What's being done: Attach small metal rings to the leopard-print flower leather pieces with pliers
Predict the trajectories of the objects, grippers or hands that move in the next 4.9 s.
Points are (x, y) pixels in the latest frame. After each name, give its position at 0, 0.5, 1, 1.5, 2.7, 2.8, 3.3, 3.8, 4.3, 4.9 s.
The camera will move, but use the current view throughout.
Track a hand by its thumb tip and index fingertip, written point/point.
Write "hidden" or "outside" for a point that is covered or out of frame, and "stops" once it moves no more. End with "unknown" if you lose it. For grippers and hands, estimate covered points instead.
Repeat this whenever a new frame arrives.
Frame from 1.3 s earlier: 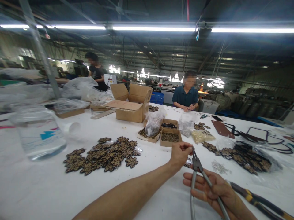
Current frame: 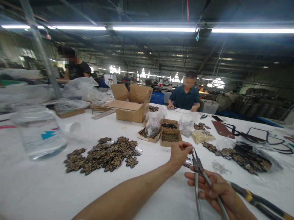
silver-handled ring pliers: (202, 177) (200, 178) (200, 178) (201, 177) (212, 168) (213, 169) (209, 162) stops
small metal ring: (192, 147) (193, 147) (193, 148) (193, 147) (199, 143) (201, 143) (200, 146) stops
left hand: (194, 147)/(193, 147) (193, 147)/(193, 146) (194, 148)/(193, 147) (194, 148)/(195, 147) (199, 145)/(199, 143) (201, 145)/(201, 143) (197, 147)/(201, 144) (197, 148)/(196, 147) (195, 147)/(193, 148) (201, 147)/(201, 147)
right hand: (214, 199)/(193, 169) (212, 195)/(195, 171) (212, 196)/(194, 169) (213, 196)/(195, 169) (211, 184)/(207, 157) (212, 184)/(209, 155) (212, 177)/(214, 156) (215, 175)/(214, 157) stops

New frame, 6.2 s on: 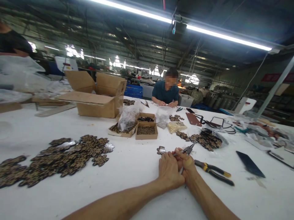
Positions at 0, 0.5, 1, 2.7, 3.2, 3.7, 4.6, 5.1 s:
silver-handled ring pliers: (185, 155) (183, 155) (183, 155) (176, 148) (172, 148) (168, 148) (175, 151) (175, 151)
leopard-print flower leather piece: hidden hidden hidden hidden hidden (208, 143) (198, 138) (197, 138)
left hand: (181, 174)/(175, 158) (178, 174)/(173, 156) (180, 174)/(174, 156) (169, 169)/(179, 162) (165, 166)/(178, 160) (164, 163)/(176, 159) (166, 167)/(179, 163) (169, 169)/(180, 165)

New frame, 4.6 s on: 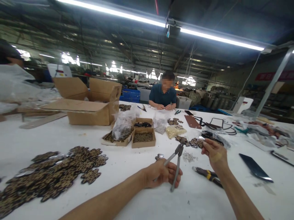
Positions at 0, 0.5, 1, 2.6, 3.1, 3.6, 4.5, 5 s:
silver-handled ring pliers: (175, 161) (176, 161) (179, 163) (181, 162) (180, 163) (181, 166) stops
leopard-print flower leather piece: (200, 144) (198, 145) (196, 145) hidden hidden (195, 144) (195, 144) (205, 164)
left hand: (166, 181)/(181, 175) (169, 183)/(181, 177) (170, 187)/(182, 180) (171, 185)/(183, 178) (172, 186)/(182, 180) (172, 187)/(182, 180) (172, 190)/(185, 183) (170, 188)/(184, 181)
right hand: (203, 143)/(204, 139) (202, 142)/(200, 139) (201, 142)/(200, 140) (200, 159)/(201, 159) (198, 160)/(199, 162) (197, 146)/(197, 149) (200, 145)/(199, 148) (205, 162)/(208, 161)

